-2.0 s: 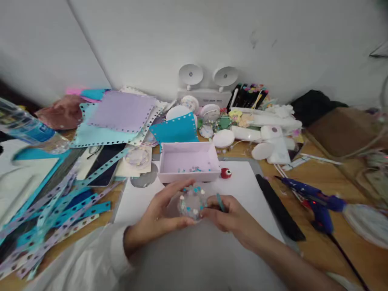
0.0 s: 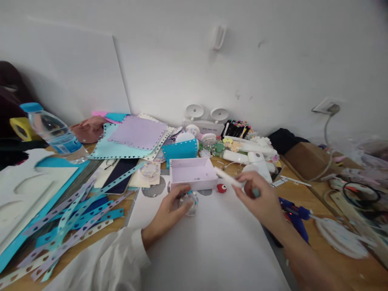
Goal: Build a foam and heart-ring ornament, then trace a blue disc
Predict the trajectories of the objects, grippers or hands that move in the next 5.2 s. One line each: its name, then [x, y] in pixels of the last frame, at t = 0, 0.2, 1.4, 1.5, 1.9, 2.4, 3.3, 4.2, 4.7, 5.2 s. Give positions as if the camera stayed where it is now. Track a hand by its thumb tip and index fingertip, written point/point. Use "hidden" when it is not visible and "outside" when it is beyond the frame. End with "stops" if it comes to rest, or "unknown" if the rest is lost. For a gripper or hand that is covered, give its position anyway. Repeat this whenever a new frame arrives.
teal tweezers: [255, 192] [239, 230] [235, 182] stops
white foam disc: [228, 178] [214, 212] [208, 231] stops
tiny lilac craft piece: hidden hidden [220, 168] [220, 169] [200, 210] [203, 208] [202, 211] [201, 209] [202, 213] [197, 217]
left hand: [191, 200]/[191, 189] [192, 198]/[192, 189] [173, 184]/[189, 184] [179, 188]/[187, 191] [197, 216]/[200, 207] [199, 213]/[204, 205] [198, 216]/[204, 208] [198, 214]/[200, 211] [200, 217]/[200, 218] [195, 224]/[195, 230]
right hand: [236, 185]/[238, 182] [229, 225]/[223, 220] [221, 165]/[220, 166] [224, 168]/[224, 168] [201, 213]/[205, 206] [206, 214]/[207, 208] [203, 212]/[204, 208] [205, 218]/[205, 209] [205, 217]/[201, 212] [202, 223]/[199, 220]

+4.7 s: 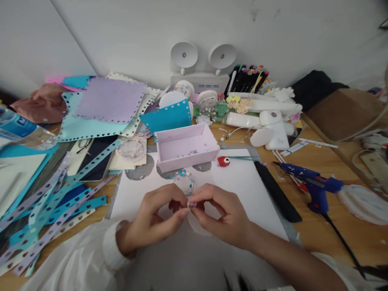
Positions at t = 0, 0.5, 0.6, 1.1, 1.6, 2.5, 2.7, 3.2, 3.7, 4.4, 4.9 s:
tiny lilac craft piece: [191, 205] [187, 206] [186, 206] [186, 210] [186, 210] [192, 206] [190, 203] [189, 204] [190, 209] [193, 209] [192, 212]
left hand: [188, 210]/[189, 210] [184, 214]/[183, 223] [184, 216]/[183, 226] [184, 217]/[179, 228] [184, 215]/[176, 228] [193, 215]/[194, 206] [190, 209]/[195, 204] [190, 201]/[195, 213] [190, 204]/[180, 230] [194, 212]/[194, 230] [196, 218]/[196, 231]
right hand: [195, 209]/[190, 204] [192, 213]/[187, 214] [192, 215]/[186, 215] [188, 218]/[189, 220] [191, 216]/[191, 219] [194, 215]/[192, 210] [197, 214]/[191, 205] [198, 207]/[191, 205] [194, 215]/[193, 213] [198, 214]/[202, 227] [199, 220]/[198, 228]

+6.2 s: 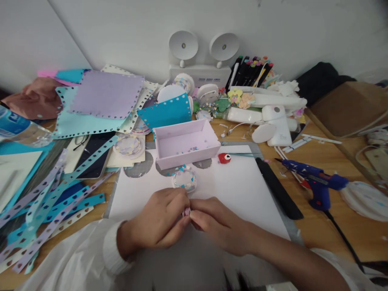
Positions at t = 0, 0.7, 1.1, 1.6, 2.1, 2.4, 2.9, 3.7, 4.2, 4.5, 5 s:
left hand: [191, 217]/[187, 218] [189, 215]/[187, 221] [194, 226]/[192, 212] [193, 218]/[192, 223] [195, 219]/[190, 226] [195, 218]/[189, 226] [190, 206]/[182, 229] [192, 212]/[190, 230] [192, 214]/[189, 230] [192, 214]/[188, 230] [194, 196]/[176, 220]
right hand: [189, 212]/[199, 228] [193, 220]/[200, 228] [198, 213]/[201, 222] [198, 217]/[196, 220] [196, 223]/[192, 227] [195, 223]/[196, 227] [195, 216]/[206, 228] [194, 221]/[200, 231] [195, 219]/[195, 230] [191, 218]/[200, 228] [197, 216]/[204, 221]

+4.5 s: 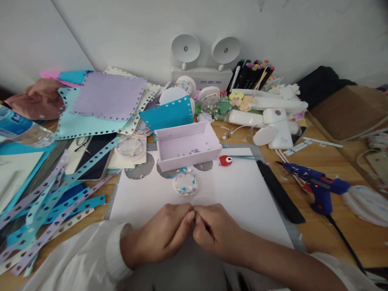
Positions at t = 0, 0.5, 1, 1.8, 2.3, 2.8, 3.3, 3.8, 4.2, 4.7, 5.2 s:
tiny lilac craft piece: [194, 212] [195, 212] [196, 205] [195, 213] [195, 218] [192, 217] [190, 216] [194, 225] [191, 213] [189, 223] [191, 225]
left hand: [194, 217]/[190, 233] [196, 199]/[178, 223] [198, 205]/[193, 224] [197, 222]/[195, 232] [196, 222]/[196, 232] [194, 223]/[189, 229] [191, 222]/[187, 226] [195, 231]/[191, 238] [194, 217]/[194, 229] [194, 230]/[182, 237] [195, 232]/[182, 239]
right hand: [193, 221]/[202, 231] [199, 220]/[206, 225] [200, 212]/[199, 219] [200, 227]/[200, 233] [200, 227]/[209, 232] [200, 220]/[207, 233] [196, 218]/[199, 227] [197, 224]/[201, 234] [196, 218]/[207, 228] [197, 229]/[213, 240] [196, 233]/[215, 244]

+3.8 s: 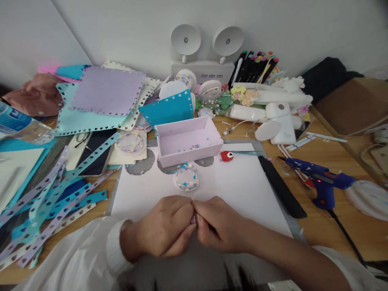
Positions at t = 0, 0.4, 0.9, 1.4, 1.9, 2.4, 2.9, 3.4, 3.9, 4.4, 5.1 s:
white foam disc: hidden hidden hidden hidden hidden hidden [205, 216] [205, 216] [205, 216] [185, 225] [162, 231]
tiny lilac craft piece: [194, 219] [192, 207] [189, 217] [191, 219] [190, 211] [189, 216] [177, 202] [132, 200] outside [90, 290] [151, 256]
black utility knife: [282, 188] [282, 188] [282, 188] [282, 188] [282, 188] [282, 188] [282, 188] [282, 188] [282, 188] [282, 188] [273, 182]
left hand: [195, 224]/[192, 231] [194, 211]/[195, 223] [194, 224]/[183, 230] [195, 226]/[182, 232] [194, 214]/[186, 225] [194, 222]/[187, 228] [181, 202]/[179, 221] [135, 201]/[143, 220] unknown
right hand: [197, 218]/[201, 227] [196, 212]/[207, 222] [197, 223]/[214, 233] [197, 227]/[215, 237] [193, 224]/[208, 229] [191, 213]/[205, 230] [208, 182]/[221, 204] [197, 201]/[187, 205] outside [203, 247]/[181, 235] [275, 190]/[277, 178]

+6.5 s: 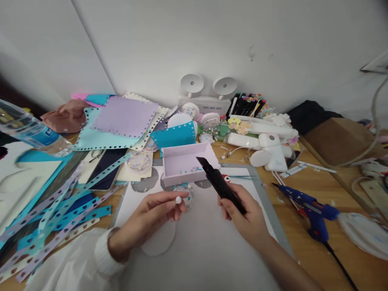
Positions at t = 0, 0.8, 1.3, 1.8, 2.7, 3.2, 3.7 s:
tiny lilac craft piece: [178, 200] [184, 215] [186, 222] stops
black utility knife: [222, 187] [235, 231] [221, 275] [218, 271] [218, 273] [217, 273] [216, 271]
left hand: [179, 203]/[188, 195] [189, 230]/[190, 232] [188, 228]/[188, 228] [186, 226]/[188, 228] [185, 226]/[186, 232] stops
right hand: [222, 199]/[219, 188] [236, 243]/[230, 217] [230, 290]/[219, 256] [227, 286]/[213, 254] [226, 288]/[210, 253] [225, 285]/[208, 251] [224, 281]/[207, 249]

